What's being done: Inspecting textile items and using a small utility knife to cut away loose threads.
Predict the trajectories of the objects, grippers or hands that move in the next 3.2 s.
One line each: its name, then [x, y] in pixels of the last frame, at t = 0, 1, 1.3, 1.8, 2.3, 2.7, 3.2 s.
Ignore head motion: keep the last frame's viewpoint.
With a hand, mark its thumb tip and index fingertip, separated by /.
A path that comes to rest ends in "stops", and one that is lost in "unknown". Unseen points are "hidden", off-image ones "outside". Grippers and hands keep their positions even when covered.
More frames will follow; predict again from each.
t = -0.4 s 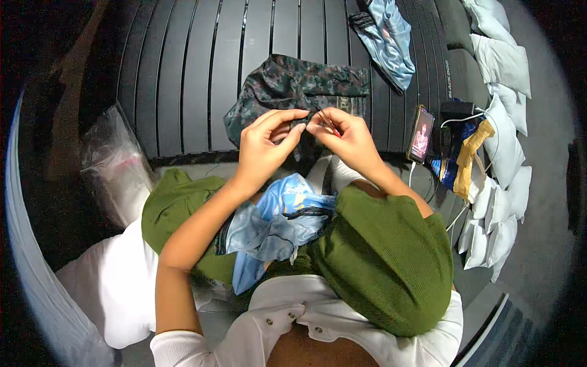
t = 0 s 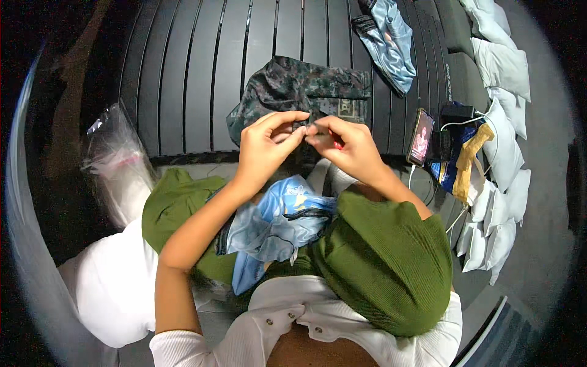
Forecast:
small thread cutter with red handle: [334, 139] [325, 135] [323, 133] [319, 133] [319, 135] [319, 136] [330, 128]
left hand: [302, 130]/[304, 116] [307, 141]/[309, 121] stops
right hand: [314, 142]/[315, 132] [325, 145]/[334, 123] [323, 146]/[332, 123] [323, 145]/[330, 125] [323, 147]/[330, 126] [322, 147]/[330, 128] [334, 138]/[340, 119]

